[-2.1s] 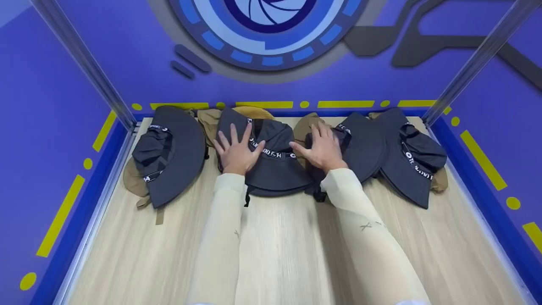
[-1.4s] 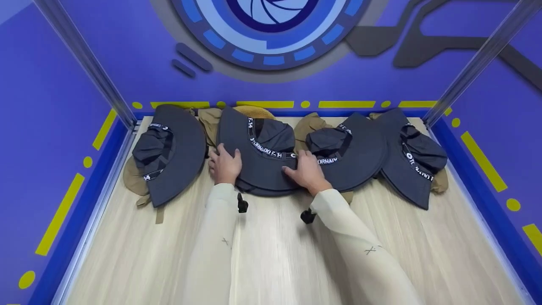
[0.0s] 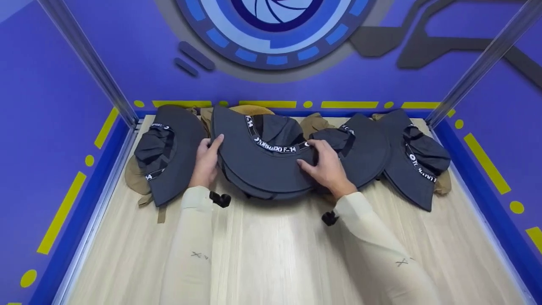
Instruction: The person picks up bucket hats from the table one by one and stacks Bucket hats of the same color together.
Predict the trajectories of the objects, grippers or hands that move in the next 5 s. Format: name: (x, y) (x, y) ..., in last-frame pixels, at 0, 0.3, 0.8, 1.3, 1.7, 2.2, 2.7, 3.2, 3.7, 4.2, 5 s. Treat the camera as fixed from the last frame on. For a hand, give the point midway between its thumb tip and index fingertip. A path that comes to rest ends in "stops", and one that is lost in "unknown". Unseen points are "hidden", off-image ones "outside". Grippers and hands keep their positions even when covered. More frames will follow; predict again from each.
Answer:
dark gray bucket hat: (265, 155) (270, 166) (262, 161) (263, 167) (248, 156) (238, 186) (230, 214) (228, 217) (233, 212) stops
dark gray bucket hat: (356, 151) (356, 151) (356, 151) (356, 151) (356, 151) (356, 151) (356, 151) (356, 151) (356, 151) (356, 151) (343, 153)
left hand: (224, 141) (227, 143) (222, 146) (208, 154) (191, 156) (184, 179) (179, 203) (174, 210) (210, 199) (269, 217) unknown
right hand: (305, 154) (312, 156) (334, 147) (325, 159) (312, 155) (295, 178) (285, 199) (280, 203) (304, 187) (354, 164) (381, 166)

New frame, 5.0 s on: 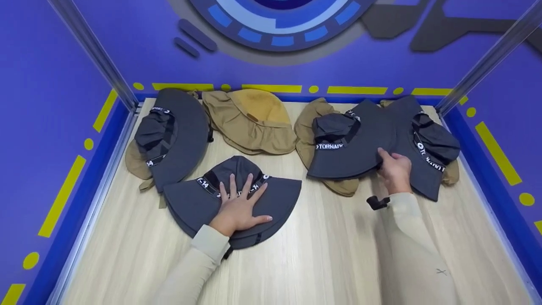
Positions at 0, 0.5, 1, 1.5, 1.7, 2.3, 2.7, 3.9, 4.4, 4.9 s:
dark gray bucket hat: (351, 141) (348, 141) (349, 134) (330, 140) (316, 151) (306, 156) (309, 155) (267, 156) (237, 183) (233, 199)
right hand: (388, 154) (376, 149) (376, 140) (364, 155) (351, 168) (337, 177) (357, 173) (339, 151) (299, 174) (292, 179)

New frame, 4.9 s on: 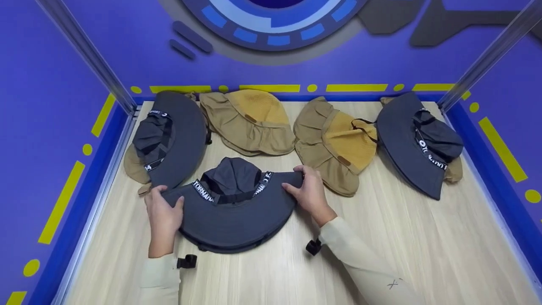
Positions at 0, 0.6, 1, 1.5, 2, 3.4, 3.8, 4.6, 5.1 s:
dark gray bucket hat: (418, 145) (418, 145) (418, 145) (418, 145) (418, 145) (416, 139) (416, 140) (401, 129) (355, 142)
left hand: (178, 196) (200, 197) (257, 211) (258, 213) (258, 213) (257, 214) (257, 214) (257, 213) (255, 191)
right hand: (291, 180) (284, 184) (267, 202) (266, 209) (343, 160) (438, 159) (437, 154) (427, 128) (384, 143)

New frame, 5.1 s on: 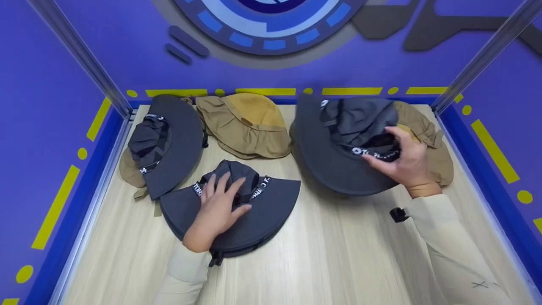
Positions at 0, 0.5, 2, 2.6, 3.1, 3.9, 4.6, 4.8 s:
dark gray bucket hat: (349, 144) (308, 170) (292, 163) (259, 146) (234, 169) (232, 205) stops
left hand: (251, 194) (257, 154) (224, 167) (188, 153) (174, 168) (183, 194) (196, 190) (192, 185)
right hand: (379, 146) (344, 175) (359, 165) (326, 146) (296, 163) (286, 190) (239, 214) (233, 228)

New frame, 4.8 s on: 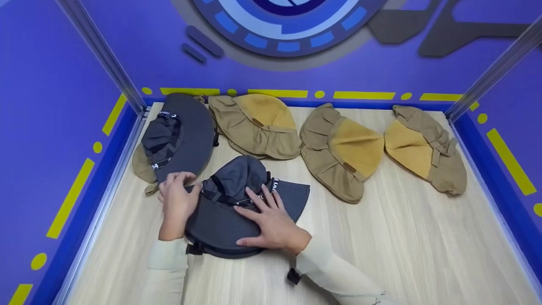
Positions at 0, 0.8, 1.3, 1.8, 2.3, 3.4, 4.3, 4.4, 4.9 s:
dark gray bucket hat: (178, 137) (179, 137) (180, 138) (182, 124) (227, 102) (278, 151) (246, 159) (242, 164) (239, 188)
left hand: (202, 182) (162, 161) (173, 164) (178, 151) (195, 156) (222, 157) (179, 169) stops

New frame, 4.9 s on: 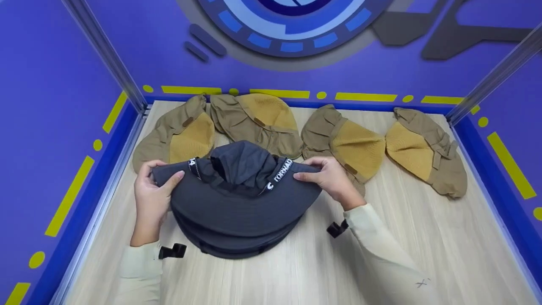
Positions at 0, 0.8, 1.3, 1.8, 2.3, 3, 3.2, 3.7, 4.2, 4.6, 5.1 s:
dark gray bucket hat: (242, 188) (240, 203) (241, 204) (240, 205) (230, 206) stops
tan and mustard bucket hat: (343, 147) (343, 147) (343, 147) (343, 147) (343, 147) (343, 147) (343, 147) (349, 152) (353, 151) (354, 142) (367, 131)
left hand: (180, 171) (188, 185) (209, 185) (258, 213) (249, 213) (259, 211) (258, 211) unknown
right hand: (299, 176) (292, 186) (274, 193) (261, 217) (251, 217) (276, 192) (323, 167) (365, 177) (379, 163) (379, 141) (384, 138)

